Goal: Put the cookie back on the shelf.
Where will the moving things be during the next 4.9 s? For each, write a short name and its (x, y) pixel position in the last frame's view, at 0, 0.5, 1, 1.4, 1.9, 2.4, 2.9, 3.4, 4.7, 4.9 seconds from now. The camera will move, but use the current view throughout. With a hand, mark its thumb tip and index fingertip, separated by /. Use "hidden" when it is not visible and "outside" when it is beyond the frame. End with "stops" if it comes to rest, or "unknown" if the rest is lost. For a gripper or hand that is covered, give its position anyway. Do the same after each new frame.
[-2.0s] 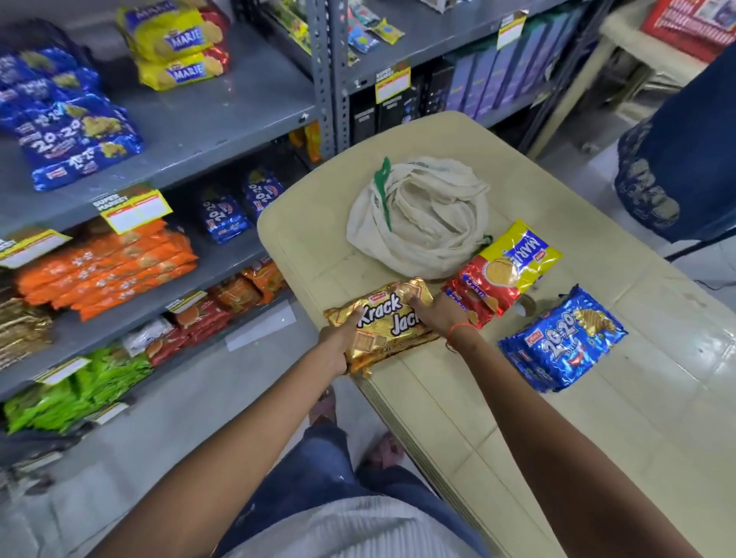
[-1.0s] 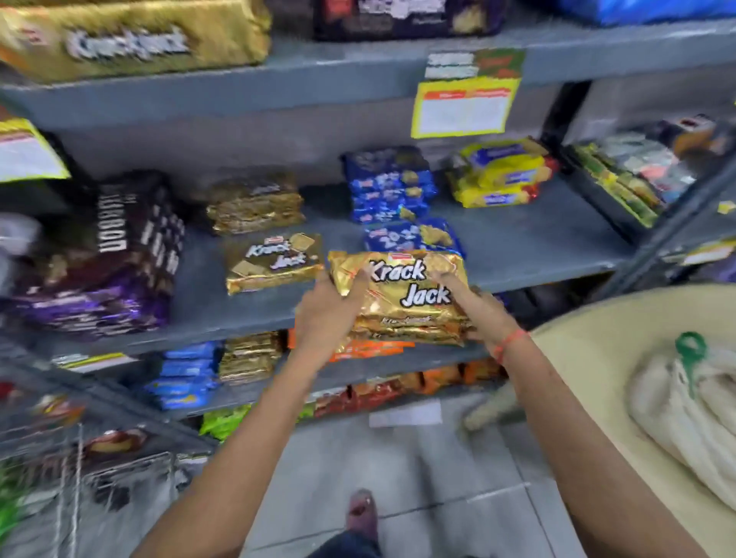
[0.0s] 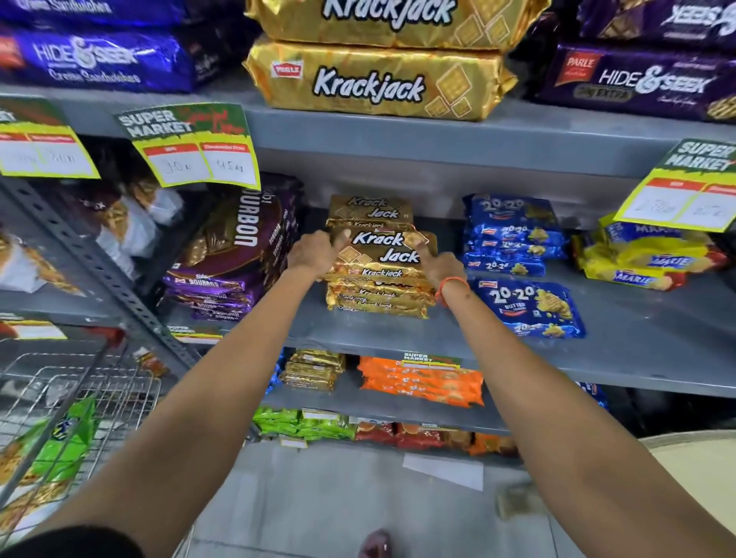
gold Krack Jack biscuit packs: (379, 257) (384, 260) (383, 258) (385, 260) (402, 274) stops
yellow and red Marie biscuit packs: outside outside outside outside outside outside outside outside outside (718, 389)
left hand: (348, 231)/(327, 261) (349, 230)/(341, 244) (343, 236)/(340, 247) (425, 233)/(411, 221) outside outside outside outside outside outside/(707, 359)
right hand: (418, 240)/(429, 268) (423, 246)/(422, 268) (419, 242)/(424, 259) (464, 263)/(468, 285) outside outside outside outside outside outside

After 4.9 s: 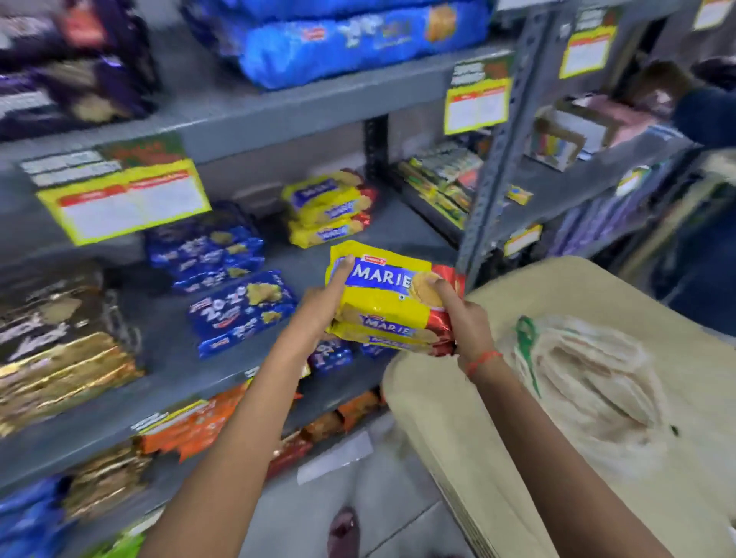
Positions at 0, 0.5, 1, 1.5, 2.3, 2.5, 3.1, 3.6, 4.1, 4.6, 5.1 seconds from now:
yellow and red Marie biscuit packs: (391, 297) (245, 279) (335, 244) (358, 246) (367, 246) stops
blue 20-20 cookie packs: outside outside outside outside outside outside outside outside (693, 464) (488, 321) (300, 268)
left hand: (348, 253)/(350, 287) (186, 255)/(209, 286) (317, 224)/(315, 247) (343, 228)/(336, 260) (518, 301)/(522, 292) (637, 363)/(639, 350) outside outside outside/(686, 434) (472, 286)/(454, 303) (247, 243)/(239, 267)
right hand: (423, 280)/(419, 299) (265, 245)/(284, 270) (353, 212)/(365, 231) (374, 211)/(385, 221) (592, 308)/(585, 325) (724, 437)/(684, 427) outside outside outside (517, 299)/(508, 320) (313, 238)/(327, 256)

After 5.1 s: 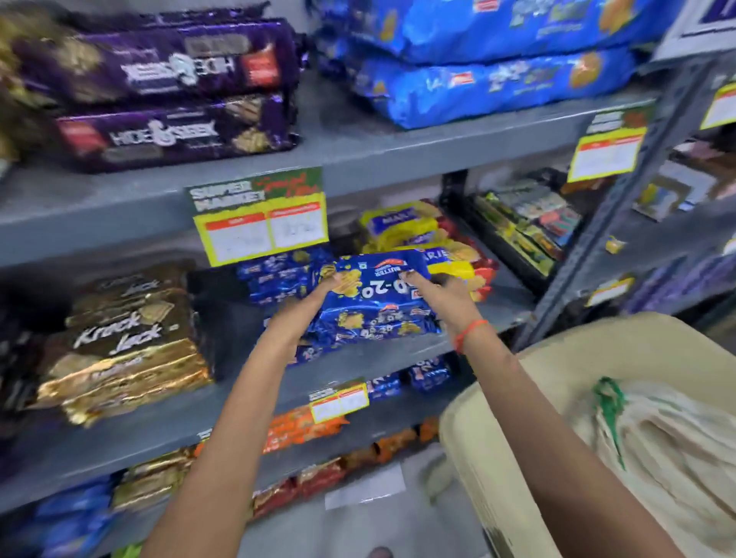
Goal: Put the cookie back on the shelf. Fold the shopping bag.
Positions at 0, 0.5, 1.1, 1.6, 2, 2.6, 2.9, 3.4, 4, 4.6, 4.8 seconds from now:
yellow and red Marie biscuit packs: (451, 267) (451, 267) (451, 267) (440, 278) (440, 279) (429, 283) stops
blue 20-20 cookie packs: (374, 296) (312, 302) (310, 306) (305, 302) (305, 302) (305, 302) (305, 302) hidden hidden hidden hidden
white cloth shopping bag with green handles: (667, 454) (667, 454) (667, 454) (667, 454) (667, 454) (667, 454) (667, 454) (671, 481) (662, 494) (678, 492) (689, 502)
left hand: (341, 271)/(320, 290) (284, 283)/(280, 305) (288, 289)/(250, 299) (438, 299)/(416, 238) (440, 287)/(426, 253) (538, 299)/(530, 286) (637, 386)/(625, 375) (681, 429)/(682, 390) (631, 456)/(593, 426) (689, 397)/(667, 383) (653, 366)/(650, 365)
right hand: (401, 271)/(413, 291) (335, 277)/(341, 287) (340, 269)/(358, 274) (458, 281)/(490, 265) (474, 277)/(490, 266) (556, 327)/(562, 318) (694, 457)/(711, 454) (658, 535)/(675, 509) outside outside outside

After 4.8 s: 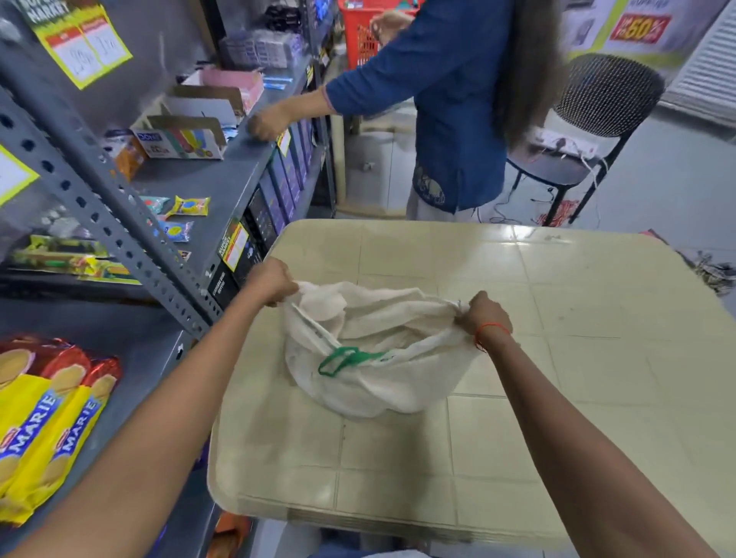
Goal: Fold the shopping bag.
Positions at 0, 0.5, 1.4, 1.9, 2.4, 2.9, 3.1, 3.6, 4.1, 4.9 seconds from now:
white cloth shopping bag with green handles: (377, 347) (382, 355) (369, 348) (357, 298) (353, 167) (349, 348) (352, 369) (352, 326) (353, 322) (372, 353)
left hand: (293, 290)/(291, 290) (277, 306)/(287, 312) (254, 276)/(232, 281) (195, 189)/(215, 188) (124, 104)/(146, 106) (212, 398)/(214, 399) (220, 400)/(222, 404) (263, 288)/(248, 303) (300, 373)/(305, 355) (309, 325)/(313, 305)
right hand: (459, 314)/(477, 307) (456, 319)/(463, 337) (443, 300)/(463, 308) (516, 207)/(505, 201) (585, 91)/(574, 84) (527, 341)/(520, 354) (507, 357)/(502, 364) (440, 283)/(452, 272) (407, 372)/(400, 353) (414, 328)/(414, 305)

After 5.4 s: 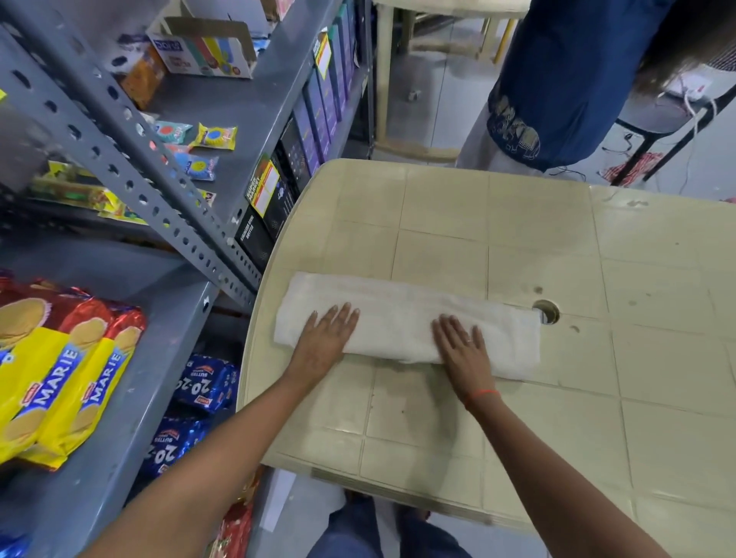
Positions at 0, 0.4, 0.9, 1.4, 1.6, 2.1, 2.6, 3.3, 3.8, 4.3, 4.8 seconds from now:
white cloth shopping bag with green handles: (406, 322) (397, 326) (396, 331) (385, 318) (373, 323) (378, 321) (368, 326) (370, 326) (370, 325) (382, 327) (386, 325)
left hand: (327, 366)/(348, 328) (291, 372)/(333, 331) (305, 322)/(273, 319) (269, 333)/(262, 343) (270, 352)/(247, 351) (432, 300)/(426, 272) (464, 285)/(459, 287) (460, 315)/(450, 290) (425, 316)/(433, 288) (443, 355)/(459, 323) (399, 345)/(390, 311)
right hand: (450, 349)/(439, 318) (513, 353)/(501, 322) (492, 320)/(522, 314) (510, 277)/(509, 275) (480, 265)/(487, 246) (493, 297)/(494, 295) (478, 301)/(472, 301) (470, 331)/(498, 308) (477, 322)/(514, 287) (513, 328)/(535, 318) (449, 334)/(465, 307)

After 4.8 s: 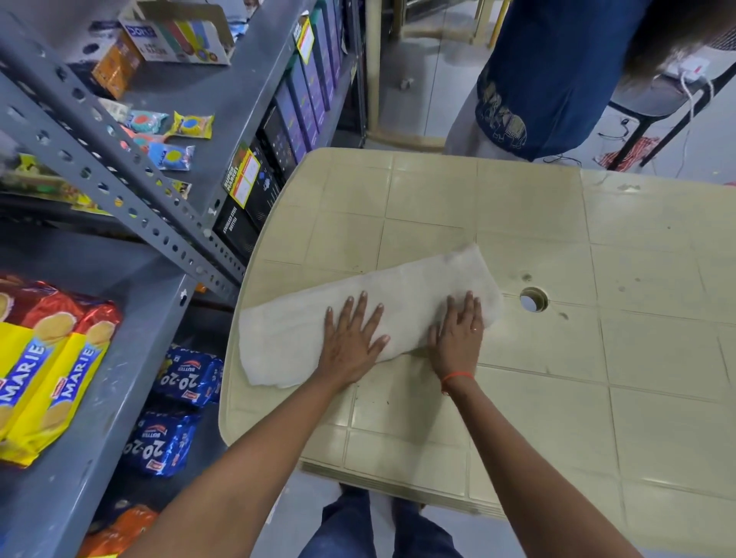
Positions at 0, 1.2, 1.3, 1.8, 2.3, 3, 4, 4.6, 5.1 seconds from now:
white cloth shopping bag with green handles: (370, 315) (373, 305) (383, 279) (365, 310) (362, 331) (361, 319) (356, 318) (342, 337) (311, 368)
left hand: (383, 336)/(375, 302) (390, 263)/(392, 253) (389, 241)/(392, 225) (355, 382)/(353, 352) (342, 325)/(331, 326) (343, 312)/(325, 323) (324, 318)/(313, 313) (340, 336)/(332, 300) (334, 295)/(337, 285)
right hand: (435, 323)/(450, 296) (403, 262)/(406, 255) (405, 238)/(410, 230) (397, 372)/(394, 352) (383, 322)/(396, 323) (387, 301)/(393, 305) (392, 299)/(406, 274) (350, 334)/(364, 303) (360, 290)/(364, 287)

